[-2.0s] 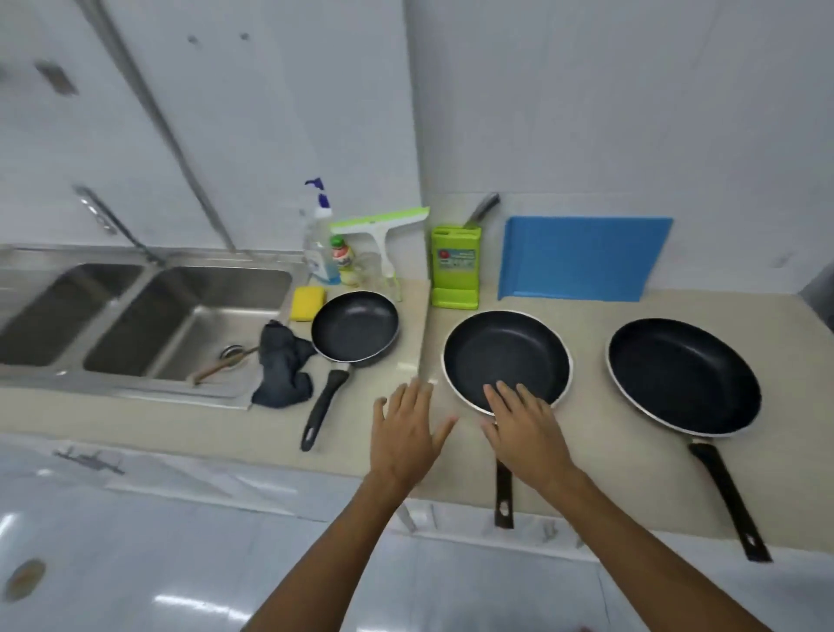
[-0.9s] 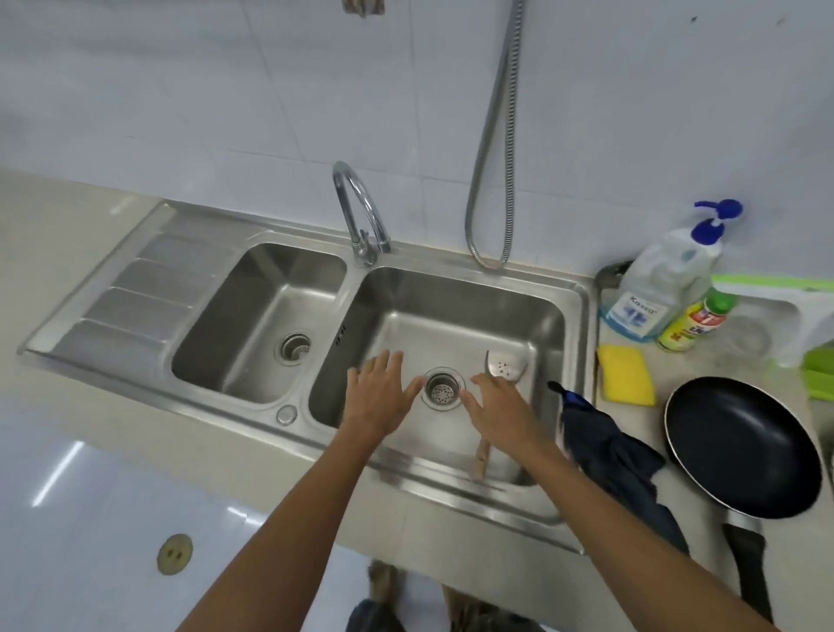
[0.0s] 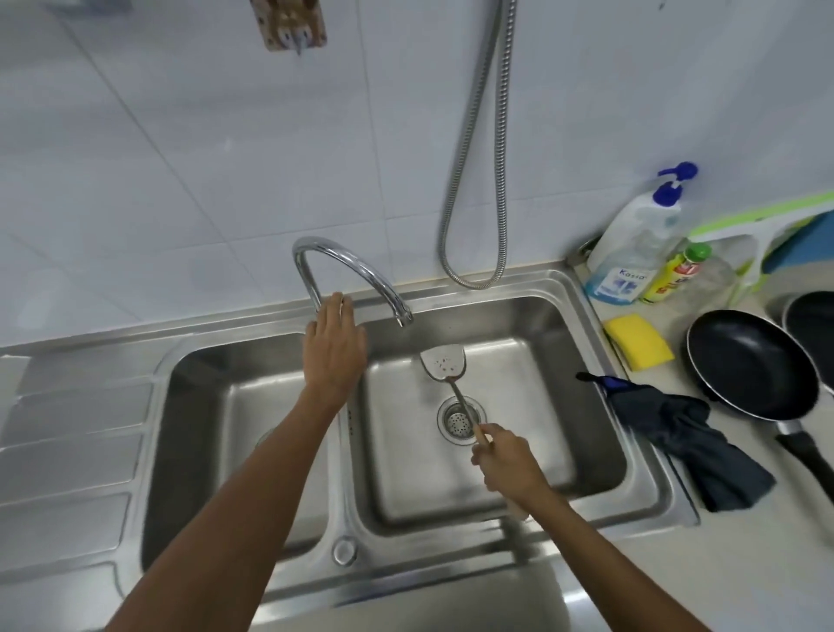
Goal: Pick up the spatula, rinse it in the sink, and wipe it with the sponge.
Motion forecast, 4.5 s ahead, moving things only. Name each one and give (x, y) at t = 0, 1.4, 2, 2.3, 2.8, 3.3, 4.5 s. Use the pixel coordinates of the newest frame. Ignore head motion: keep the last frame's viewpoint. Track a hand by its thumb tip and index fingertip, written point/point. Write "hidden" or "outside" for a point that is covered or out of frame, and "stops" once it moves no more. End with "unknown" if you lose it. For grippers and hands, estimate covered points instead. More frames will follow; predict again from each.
metal spatula with wooden handle: (472, 420) (462, 418) (484, 421) (482, 432) (454, 445) (445, 437) (453, 415)
yellow sponge: (639, 340) (639, 340) (629, 328) (474, 358) (460, 330) (451, 327) (453, 337)
left hand: (356, 334)/(343, 307) (480, 412)/(488, 432) (483, 400)/(499, 425) (483, 408)/(498, 434) (459, 410)/(469, 441) (448, 404)/(459, 438) (463, 411)/(450, 411)
right hand: (481, 445)/(475, 434) (474, 453)/(471, 438) (621, 339)/(631, 325) (474, 365)/(476, 351) (453, 331)/(462, 332) (449, 322)/(463, 323) (465, 342)/(457, 337)

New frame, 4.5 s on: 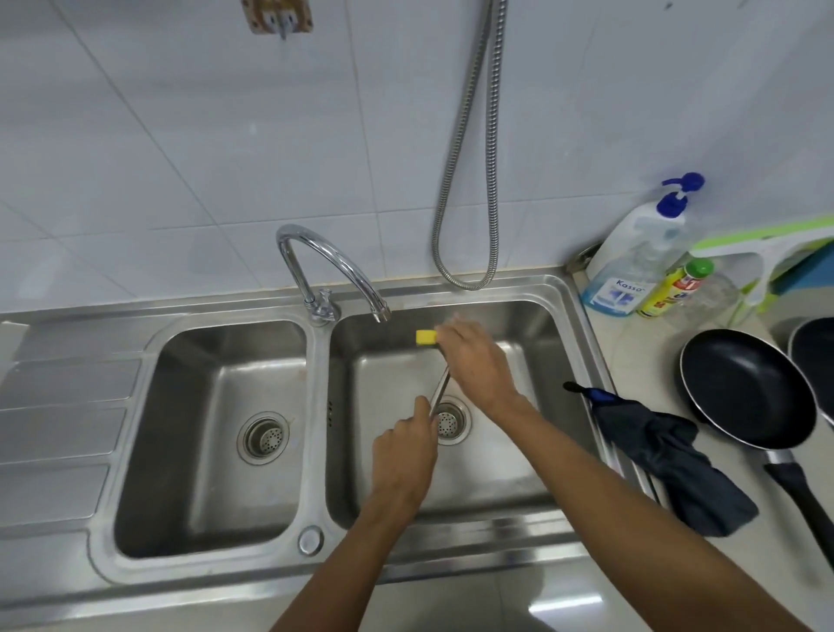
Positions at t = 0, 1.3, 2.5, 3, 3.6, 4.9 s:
metal spatula with wooden handle: (429, 417) (457, 435) (442, 445) (433, 453) (450, 455) (485, 424)
yellow sponge: (437, 337) (626, 345) stops
left hand: (438, 414)/(426, 413) (448, 409)/(474, 443) (329, 339)/(324, 300) (336, 364)/(324, 318) (351, 360)/(333, 311) (489, 415)/(505, 442)
right hand: (448, 344)/(441, 338) (452, 412)/(444, 429) (436, 420)/(424, 423) (428, 430)/(416, 431) (441, 431)/(431, 433) (493, 410)/(475, 413)

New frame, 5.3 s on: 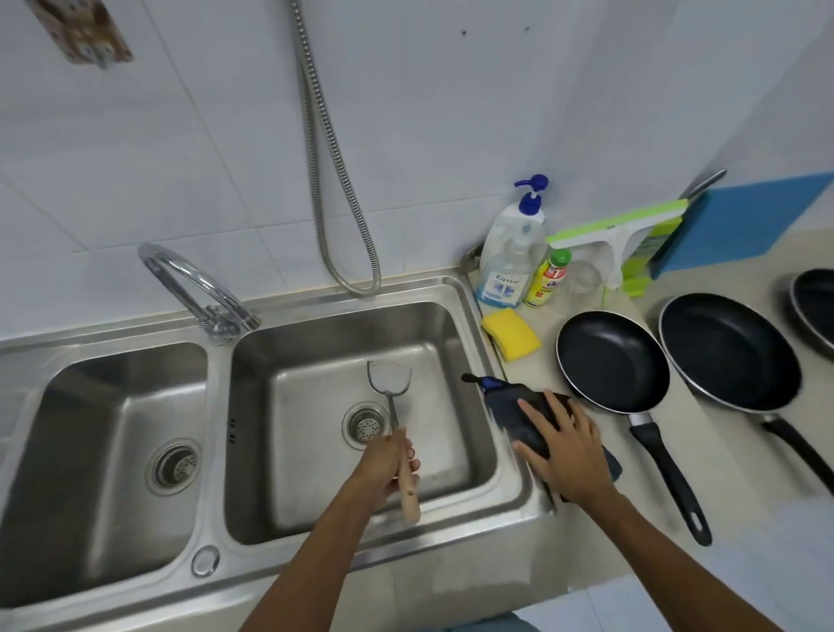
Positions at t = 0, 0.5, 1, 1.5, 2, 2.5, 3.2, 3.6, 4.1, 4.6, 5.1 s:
metal spatula with wooden handle: (397, 437) (395, 437) (382, 438) (374, 451) (346, 433) (338, 445) (324, 426) (338, 422) (360, 419) (379, 431) (429, 483)
dark grey cloth: (545, 427) (515, 413) (391, 344) (392, 374) (432, 318) (432, 370) (432, 356) (518, 367) (545, 416) (552, 426) (552, 426)
left hand: (403, 427)/(409, 446) (403, 433)/(405, 434) (385, 439)/(397, 439) (378, 441)/(390, 434) (348, 444)/(344, 425) (342, 459)/(321, 472) (332, 434)/(312, 449) (342, 404)/(366, 419) (360, 399)/(391, 414) (378, 413)/(393, 418) (427, 459)/(424, 461)
right hand: (519, 444)/(527, 408) (489, 405)/(487, 390) (375, 342)/(385, 332) (367, 366)/(374, 353) (438, 270)/(440, 283) (418, 320)/(424, 322) (418, 310)/(423, 316) (496, 337)/(499, 326) (501, 418)/(510, 394) (392, 482)/(391, 432) (460, 547)/(439, 496)

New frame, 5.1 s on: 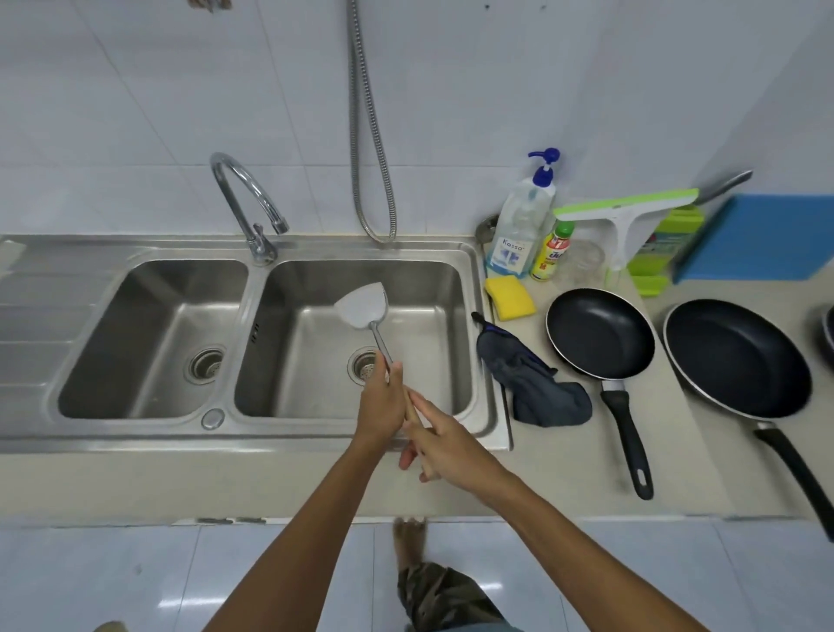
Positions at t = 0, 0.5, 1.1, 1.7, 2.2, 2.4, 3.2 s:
metal spatula with wooden handle: (394, 375) (639, 400) outside outside outside outside outside
left hand: (398, 360)/(399, 370) (644, 381)/(615, 357) outside outside outside outside outside
right hand: (403, 416)/(397, 379) (684, 466)/(664, 419) outside outside outside outside outside

